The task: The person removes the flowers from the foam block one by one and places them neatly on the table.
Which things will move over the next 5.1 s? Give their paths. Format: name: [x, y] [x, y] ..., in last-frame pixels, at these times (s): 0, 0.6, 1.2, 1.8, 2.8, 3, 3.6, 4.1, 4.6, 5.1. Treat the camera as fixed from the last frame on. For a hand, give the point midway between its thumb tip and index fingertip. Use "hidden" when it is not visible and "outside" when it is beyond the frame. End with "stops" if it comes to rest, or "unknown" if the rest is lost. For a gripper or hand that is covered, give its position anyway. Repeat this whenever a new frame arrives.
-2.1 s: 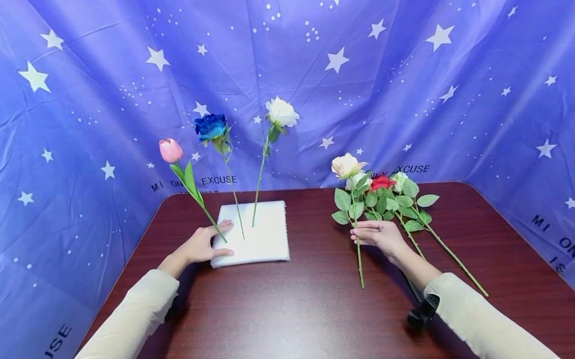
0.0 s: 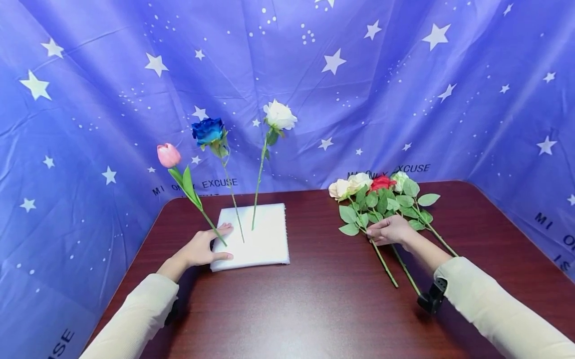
large white rose: [263, 157] [263, 157] [263, 157] [263, 157] [266, 163] [270, 163] [268, 164] [302, 169] [326, 184] [333, 170]
right hand: [372, 233] [355, 215] [295, 194] [260, 198] [259, 204] [261, 203] [260, 202] [268, 193] [289, 186] [301, 190]

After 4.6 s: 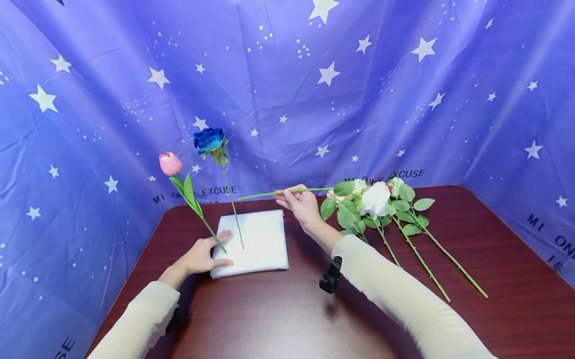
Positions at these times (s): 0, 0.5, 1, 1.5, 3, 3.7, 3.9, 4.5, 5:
large white rose: [323, 189] [330, 176] [290, 173] [296, 178] [327, 214] [335, 228] [335, 230] stops
right hand: [287, 192] [299, 196] [296, 206] [302, 212] [339, 239] [348, 249] stops

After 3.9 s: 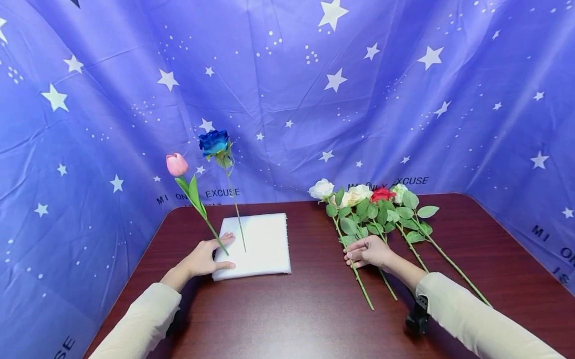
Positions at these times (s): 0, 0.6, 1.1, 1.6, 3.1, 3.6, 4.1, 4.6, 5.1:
right hand: [351, 256] [352, 256] [353, 254] [353, 251] [321, 229] [297, 224] [278, 220] [261, 224] [252, 228]

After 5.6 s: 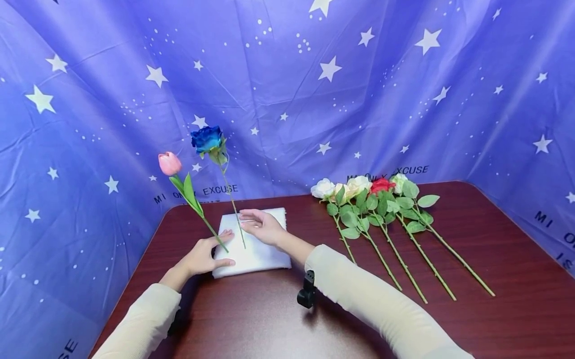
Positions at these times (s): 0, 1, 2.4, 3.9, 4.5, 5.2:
blue rose: [225, 174] [241, 192] [265, 186] [271, 184] [273, 183] [284, 175]
right hand: [242, 220] [245, 228] [257, 216] [261, 215] [263, 211] [271, 199]

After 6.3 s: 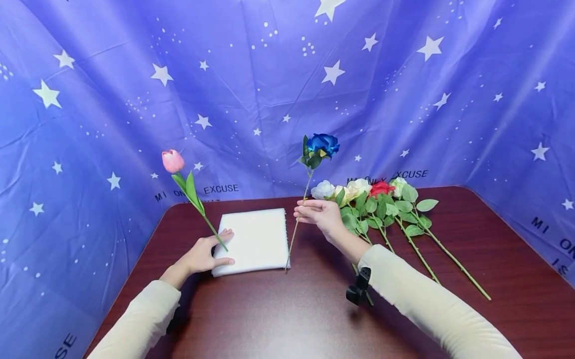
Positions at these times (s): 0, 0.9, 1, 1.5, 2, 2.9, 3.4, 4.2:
blue rose: [307, 185] [316, 206] [317, 208] [322, 217] [328, 220] [326, 235] stops
right hand: [303, 207] [318, 228] [320, 231] [328, 239] [333, 241] [333, 247] [335, 247] [335, 234]

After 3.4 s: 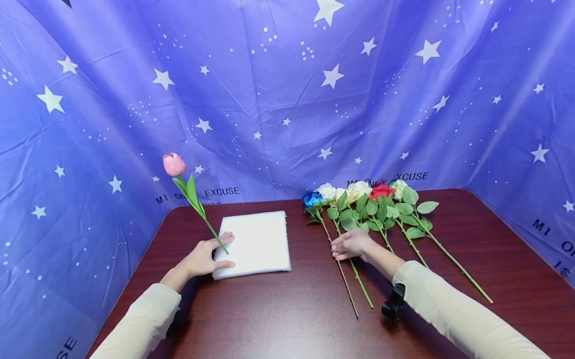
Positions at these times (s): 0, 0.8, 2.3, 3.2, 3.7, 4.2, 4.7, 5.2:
pink tulip: [193, 201] [193, 201] [193, 201] [193, 201] [195, 204] [214, 206] [229, 202] [236, 200]
right hand: [336, 250] [335, 237] [249, 214] [217, 222] [209, 229] [218, 230] [227, 226] [231, 223]

